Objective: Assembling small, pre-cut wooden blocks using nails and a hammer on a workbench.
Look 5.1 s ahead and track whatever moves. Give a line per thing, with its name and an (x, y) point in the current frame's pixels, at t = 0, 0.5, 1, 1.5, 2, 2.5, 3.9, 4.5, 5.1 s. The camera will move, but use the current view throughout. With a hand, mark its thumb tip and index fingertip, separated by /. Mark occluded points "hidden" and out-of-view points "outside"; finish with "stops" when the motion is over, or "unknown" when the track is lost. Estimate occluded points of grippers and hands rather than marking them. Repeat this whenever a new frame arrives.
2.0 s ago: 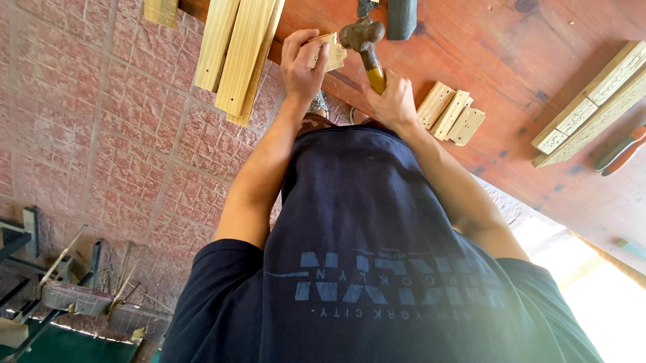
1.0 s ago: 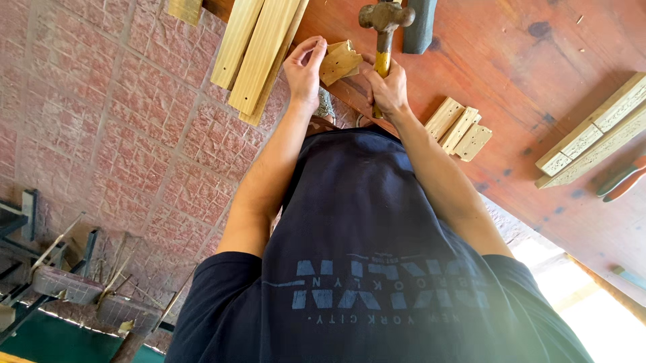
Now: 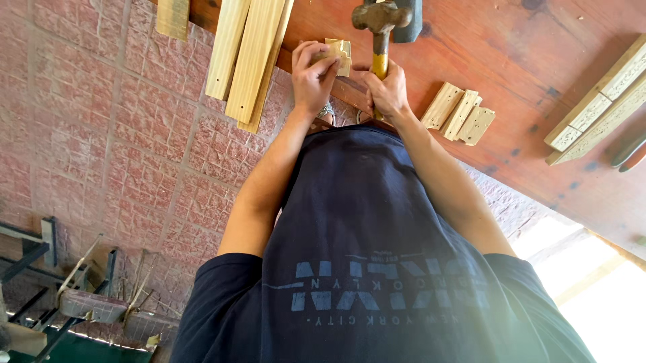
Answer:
yellow-handled hammer: (381, 48) (368, 49) (368, 49) (372, 69) (383, 66) (386, 71) (365, 72) (363, 72) (362, 76)
right hand: (366, 73)/(372, 75) (354, 75)/(348, 68) (352, 72)/(352, 70) (373, 87)/(384, 95) (382, 87)/(396, 95) (386, 93)/(397, 101) (372, 91)/(383, 97) (375, 95)/(384, 94) (370, 89)/(384, 93)

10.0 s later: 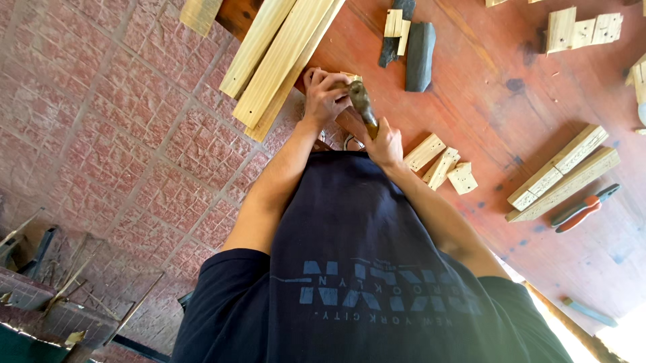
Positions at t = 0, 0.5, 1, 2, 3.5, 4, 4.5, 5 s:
yellow-handled hammer: (365, 111) (380, 113) (388, 108) (382, 116) (392, 114) (395, 101) (441, 75) (448, 71)
small wooden block with nail holes and chipped end: (344, 86) (347, 88) (346, 91) (346, 92) (349, 91) (350, 90) (351, 89) (358, 88)
small plain wooden block: hidden (355, 80) (355, 80) (355, 81) (358, 83) (358, 82) (363, 84) (369, 78)
left hand: (355, 91)/(354, 92) (354, 89)/(356, 89) (357, 110)/(354, 78) (357, 104)/(346, 73) (356, 103)/(347, 77) (358, 103)/(345, 76) (359, 108)/(352, 74) (355, 71)/(370, 79)
right hand: (369, 131)/(380, 128) (371, 127)/(379, 128) (379, 125)/(385, 131) (374, 128)/(381, 127) (381, 127)/(389, 140) (392, 126)/(393, 128) (432, 95)/(445, 92) (434, 91)/(458, 84)

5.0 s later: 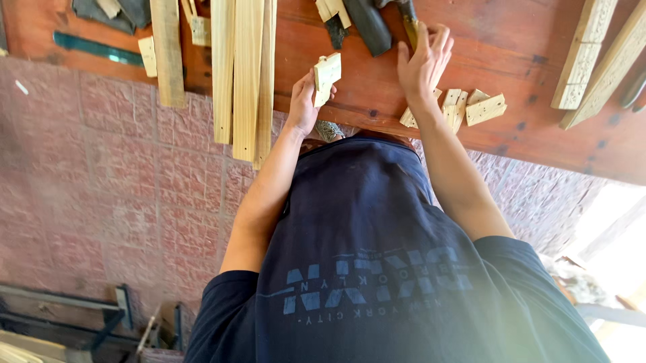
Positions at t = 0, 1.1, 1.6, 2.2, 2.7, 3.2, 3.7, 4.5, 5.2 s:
orange-handled pliers: (637, 89) outside outside (407, 90) (355, 99) (351, 97) stops
small wooden block with nail holes and chipped end: (324, 83) (599, 84) (574, 59) (362, 100) (337, 105) (336, 98) (336, 96) (338, 91) (338, 89)
small plain wooden block: (329, 69) (598, 81) (572, 52) (436, 71) (339, 85) hidden hidden hidden hidden
left hand: (312, 71)/(333, 69) (581, 107)/(598, 61) (559, 78)/(568, 38) (377, 106)/(350, 88) (351, 109)/(325, 90) (338, 106)/(322, 88) (341, 104)/(323, 86) (326, 92)/(322, 84) (322, 88)/(320, 82)
right hand: (405, 43)/(422, 23) outside outside (400, 120)/(410, 117) (367, 120)/(382, 111) (366, 118)/(381, 107) (368, 118)/(381, 112) (354, 118)/(377, 113) (352, 117)/(376, 109)

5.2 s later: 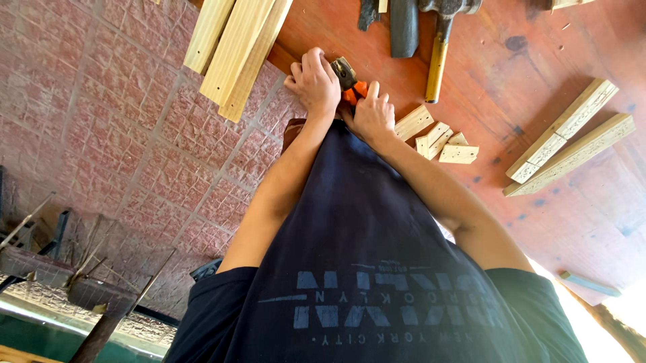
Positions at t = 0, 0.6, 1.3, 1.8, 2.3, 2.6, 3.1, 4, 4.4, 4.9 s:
orange-handled pliers: (353, 90) (354, 85) (357, 88) (360, 90) (362, 87) (370, 87) (420, 101) (525, 190) (614, 205) (645, 185)
small metal nail: hidden hidden hidden hidden hidden hidden (412, 60) (565, 127) (633, 101) outside
left hand: (322, 61)/(323, 54) (316, 61)/(318, 42) (319, 58)/(319, 41) (319, 56)/(322, 39) (324, 61)/(323, 39) (323, 50)/(322, 37) (404, 65)/(412, 54) (553, 129)/(553, 130) (633, 109)/(628, 108) outside
right hand: (339, 105)/(365, 108) (345, 109)/(363, 110) (344, 103)/(365, 111) (351, 112)/(368, 115) (359, 106)/(377, 112) (366, 116)/(386, 117) (400, 128)/(401, 137) (476, 185)/(469, 194) (546, 194)/(540, 206) (571, 180)/(565, 192)

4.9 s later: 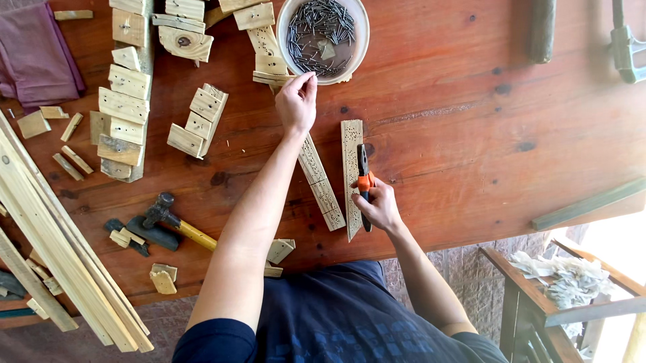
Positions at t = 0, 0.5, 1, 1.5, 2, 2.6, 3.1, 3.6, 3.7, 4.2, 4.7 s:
orange-handled pliers: (364, 183) (397, 162) (409, 163) (424, 113) (434, 7) (406, 27) (349, 108) hidden hidden hidden hidden
small wooden block with nail holes and chipped end: (163, 282) (163, 282) (163, 282) (163, 282) (163, 282) (163, 282) (163, 282) (163, 282) (163, 282) (188, 279) (233, 270)
wooden strip with angled end: (352, 175) (352, 175) (352, 175) (349, 164) (351, 156) (353, 166) stops
left hand: (315, 77)/(314, 74) (327, 174)/(292, 159) (319, 191)/(305, 175) (378, 199)/(375, 168) (383, 193)/(376, 159) (336, 219)/(330, 203) (213, 289)/(204, 288) (170, 291)/(167, 286) (164, 292)/(164, 284) (180, 287)/(177, 287) (230, 276)/(224, 275)
right hand: (355, 199)/(362, 209) (385, 173)/(391, 177) (390, 173)/(410, 172) (401, 139)/(427, 124) (415, 40)/(439, 23) (390, 51)/(416, 34) (269, 246)/(263, 244) (190, 274)/(182, 267) (170, 270)/(163, 262) (193, 277)/(194, 264) (238, 258)/(243, 246)

